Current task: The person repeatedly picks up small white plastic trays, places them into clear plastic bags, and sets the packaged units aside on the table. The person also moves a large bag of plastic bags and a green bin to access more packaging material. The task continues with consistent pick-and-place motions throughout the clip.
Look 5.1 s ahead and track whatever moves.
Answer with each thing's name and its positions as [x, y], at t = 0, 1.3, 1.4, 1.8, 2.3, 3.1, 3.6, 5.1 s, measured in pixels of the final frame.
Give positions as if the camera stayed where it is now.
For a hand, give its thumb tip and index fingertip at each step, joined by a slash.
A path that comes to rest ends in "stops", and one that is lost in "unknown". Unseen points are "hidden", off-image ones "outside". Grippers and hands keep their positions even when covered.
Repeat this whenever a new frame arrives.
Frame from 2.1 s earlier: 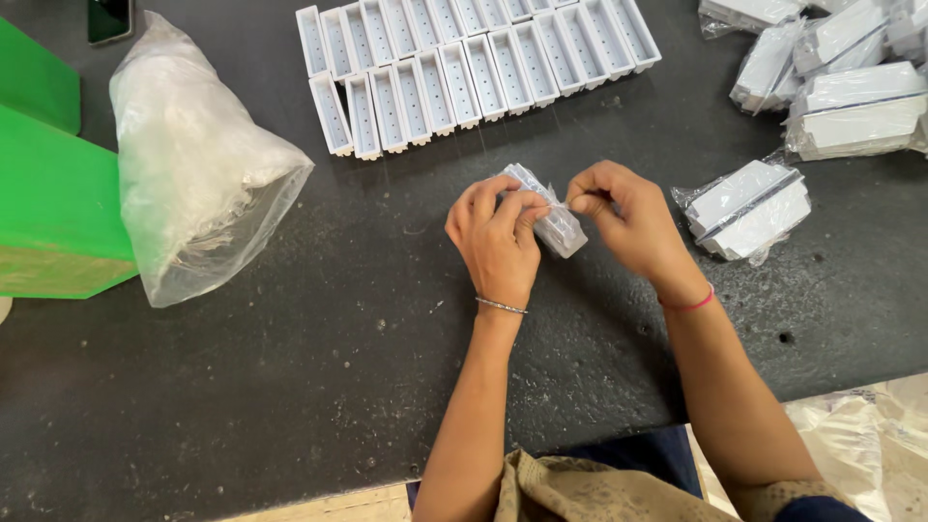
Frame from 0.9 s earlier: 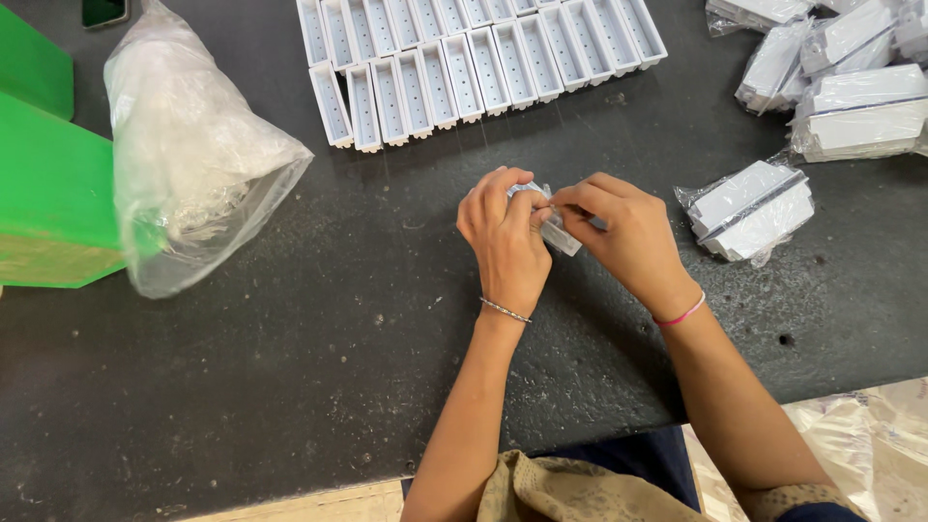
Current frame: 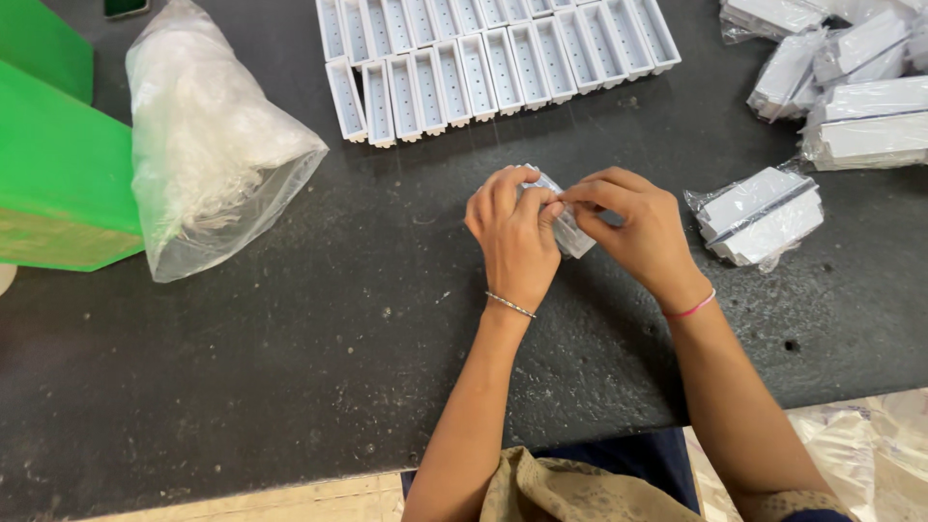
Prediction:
white plastic tray: [560, 212] [573, 219] [573, 221] [574, 229] [572, 220] [594, 227] [594, 249] [578, 230]
white plastic tray: [554, 220] [567, 231] [567, 231] [568, 238] [567, 231] [588, 242] [586, 262] [551, 251]
small clear plastic bag: [558, 213] [576, 221] [577, 221] [580, 230] [576, 216] [607, 219] [605, 240] [574, 234]
left hand: [558, 202]/[553, 198] [574, 213]/[566, 212] [574, 213]/[567, 213] [578, 217]/[569, 217] [554, 209]/[544, 209] [601, 240]/[575, 232] [601, 242]/[587, 234] [522, 215]/[488, 193]
right hand: [578, 208]/[569, 193] [610, 196]/[599, 181] [600, 213]/[587, 194] [602, 224]/[587, 209] [612, 200]/[609, 197] [674, 162]/[679, 152] [605, 249]/[613, 232] [574, 246]/[591, 226]

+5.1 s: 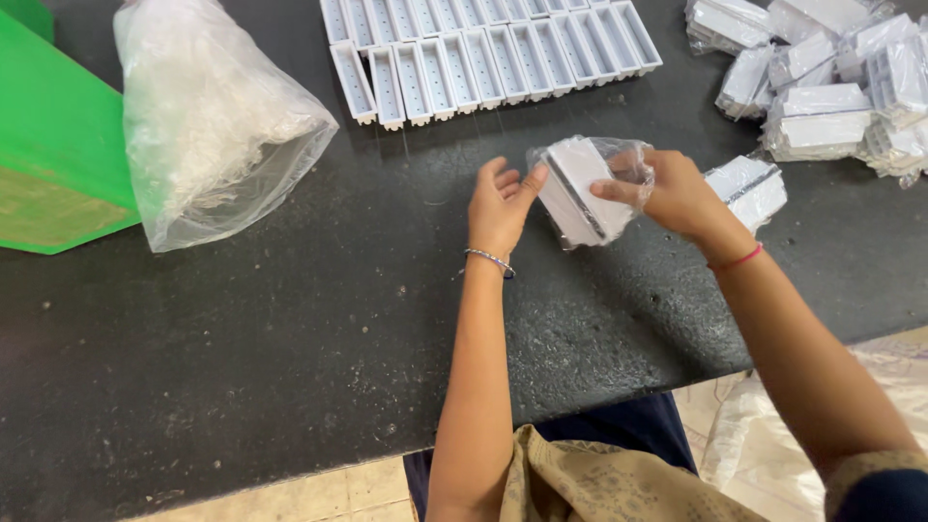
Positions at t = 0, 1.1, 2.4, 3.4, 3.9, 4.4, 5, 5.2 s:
white plastic tray: [593, 186] [665, 203] [606, 172] [615, 166] stops
white plastic tray: [568, 206] [479, 184] [483, 181] [554, 194] [582, 169] [570, 169] [598, 156] [620, 135]
small clear plastic bag: [590, 188] [502, 154] [505, 165] [584, 195] [605, 170] [555, 164] [495, 181] [485, 186]
left hand: [542, 173]/[503, 159] [449, 168]/[458, 152] [448, 165]/[462, 154] [525, 163]/[535, 153] [555, 165]/[551, 170] [496, 162]/[503, 167] [489, 154]/[468, 170] [472, 173]/[468, 169]
right hand: [596, 194]/[606, 180] [672, 212]/[629, 206] [606, 164]/[611, 170] [567, 210]/[567, 183] [586, 205]/[571, 186] [594, 195]/[578, 179] [641, 156]/[609, 163] [659, 148]/[622, 153]

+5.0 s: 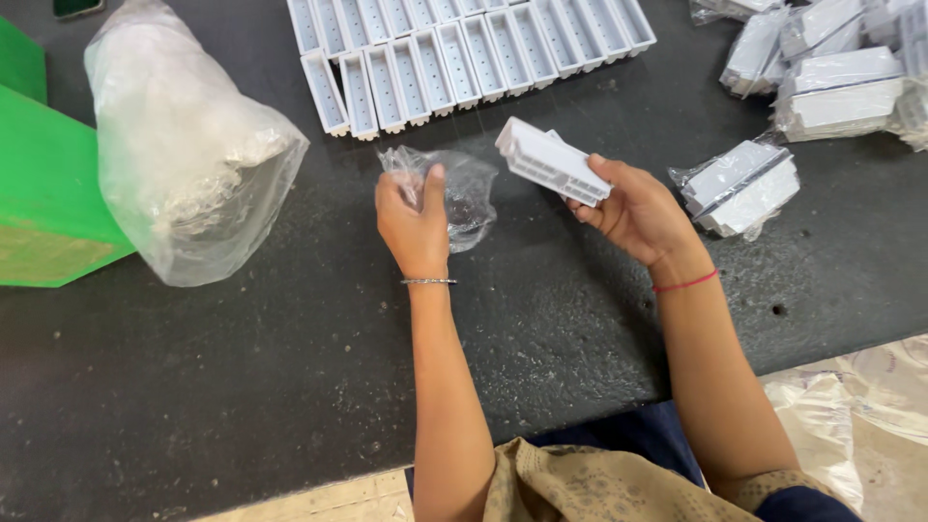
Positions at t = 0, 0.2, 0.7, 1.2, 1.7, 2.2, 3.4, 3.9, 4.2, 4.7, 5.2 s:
white plastic tray: [554, 162] [578, 137] [610, 120] [602, 160] stops
small clear plastic bag: [447, 196] [439, 199] [434, 194] [429, 193] [502, 187] [515, 179] hidden hidden hidden hidden hidden
left hand: [437, 167]/[417, 186] [424, 187]/[419, 184] [416, 183]/[405, 170] [404, 182]/[400, 163] [491, 181]/[497, 171] [496, 180]/[500, 167] [210, 98]/[134, 88] unknown
right hand: [600, 160]/[569, 168] [621, 149]/[583, 156] [647, 133]/[621, 129] [612, 178]/[610, 163] [523, 224]/[525, 176] [545, 201]/[547, 178] [516, 241]/[503, 236] [511, 254]/[499, 246] [519, 250]/[507, 242] [741, 233]/[822, 168] [709, 236]/[778, 167]

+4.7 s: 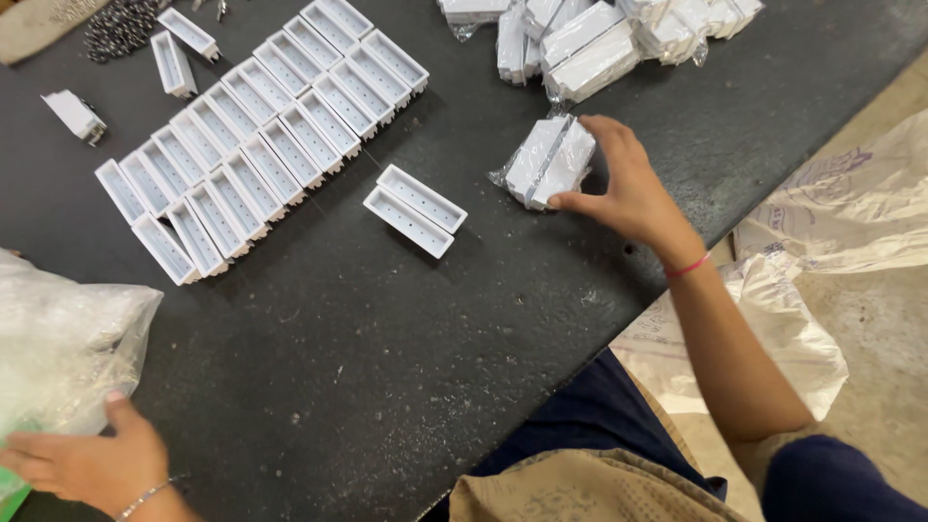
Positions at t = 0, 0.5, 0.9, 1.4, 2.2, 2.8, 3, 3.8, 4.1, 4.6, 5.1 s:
white plastic tray: [534, 160] [542, 156] [454, 243] [315, 259] [362, 258] [363, 268] [364, 271] [377, 272] [384, 269] [367, 281] [380, 278]
white plastic tray: [566, 167] [573, 165] [424, 246] [306, 282] [376, 278] [380, 282] [379, 285] [394, 282] [397, 279] [386, 287] [398, 283]
small clear plastic bag: [547, 162] [554, 161] [440, 244] [313, 269] [368, 267] [370, 271] [371, 275] [385, 274] [390, 270] [376, 281] [388, 278]
left hand: [119, 400]/[8, 439] [375, 270]/[338, 244] [349, 273]/[382, 248] [280, 274]/[278, 255] [300, 265]/[265, 254] [347, 265]/[317, 268] [346, 270]/[324, 273] [348, 276]/[333, 281] [344, 275]/[331, 280] [345, 277]/[334, 279] [350, 274]/[342, 275]
right hand: [554, 200]/[584, 118] [546, 208]/[566, 126] [455, 315]/[405, 202] [335, 268]/[322, 242] [359, 232]/[356, 232] [347, 240]/[347, 245] [344, 247]/[342, 249] [363, 257]/[363, 252] [373, 244]/[376, 241] [331, 287]/[317, 280] [344, 283]/[337, 274]

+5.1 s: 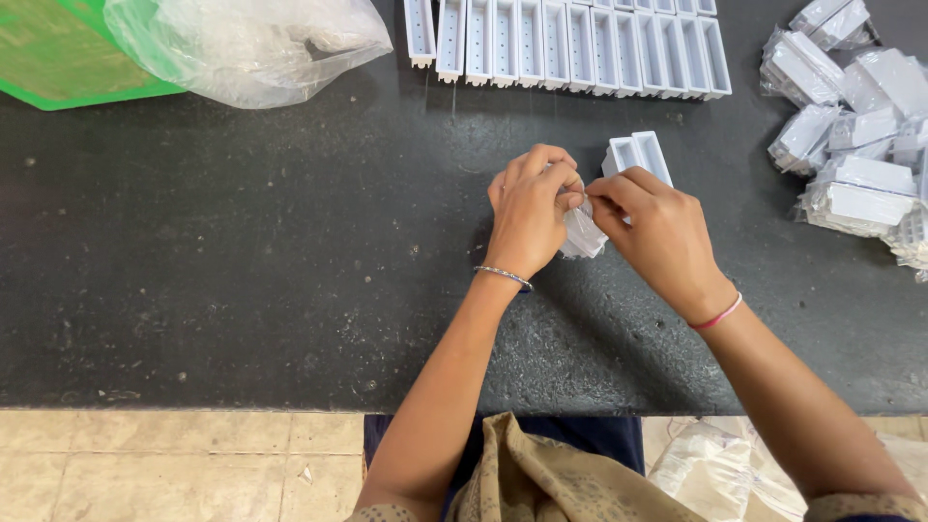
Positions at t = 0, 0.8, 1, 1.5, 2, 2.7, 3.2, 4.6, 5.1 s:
white plastic tray: [583, 222] [580, 221] [582, 221] [578, 224] [579, 222] [581, 218] [580, 220] [567, 209] [576, 212]
white plastic tray: [576, 235] [570, 233] [572, 234] [568, 237] [570, 235] [571, 232] [570, 233] [560, 223] [567, 226]
small clear plastic bag: [580, 226] [577, 225] [578, 226] [576, 227] [577, 225] [577, 221] [581, 219] [571, 197] [576, 205]
left hand: [577, 199]/[575, 195] [582, 201]/[574, 198] [581, 199]/[574, 199] [576, 200]/[569, 200] [579, 200]/[572, 201] [578, 198]/[571, 200] [575, 201]/[567, 200] [570, 180]/[559, 169] [587, 203]/[573, 197]
right hand: [593, 205]/[594, 194] [600, 202]/[595, 196] [597, 209]/[596, 195] [600, 198]/[593, 192] [596, 211]/[594, 197] [603, 207]/[606, 185] [629, 180]/[624, 183] [600, 171]/[596, 177] [596, 198]/[596, 183]

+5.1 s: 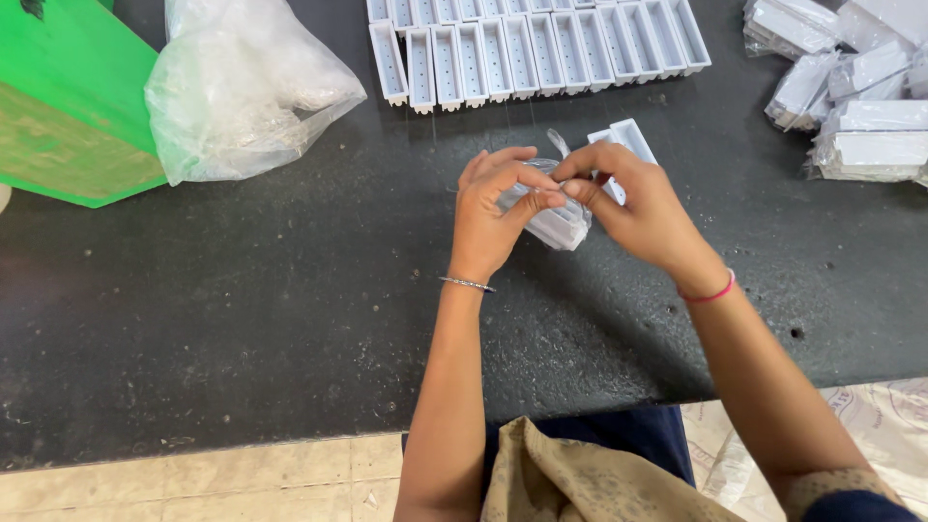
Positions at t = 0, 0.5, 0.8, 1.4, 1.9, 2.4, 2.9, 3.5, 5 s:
white plastic tray: [552, 207] [549, 210] [547, 206] [535, 201] [577, 194] [580, 182] [625, 187] [681, 178] [713, 153]
white plastic tray: [547, 222] [543, 224] [539, 222] [526, 216] [533, 205] [537, 194] [539, 194] [434, 175] [454, 180]
small clear plastic bag: [551, 200] [552, 200] [542, 207] [533, 200] [570, 193] [579, 183] [575, 199] [454, 156] [481, 158]
left hand: [561, 197]/[548, 193] [549, 196]/[526, 181] [528, 174]/[511, 156] [452, 151]/[457, 152] [536, 178]/[527, 169] [561, 182]/[534, 155] [578, 193]/[548, 145] [431, 145]/[415, 135] [432, 155]/[447, 142]
right hand: [569, 190]/[566, 175] [593, 191]/[606, 178] [570, 182]/[560, 167] [526, 214]/[549, 187] [582, 188]/[574, 180] [588, 179]/[579, 173] [640, 163]/[618, 170] [703, 160]/[652, 172] [718, 154]/[697, 146]

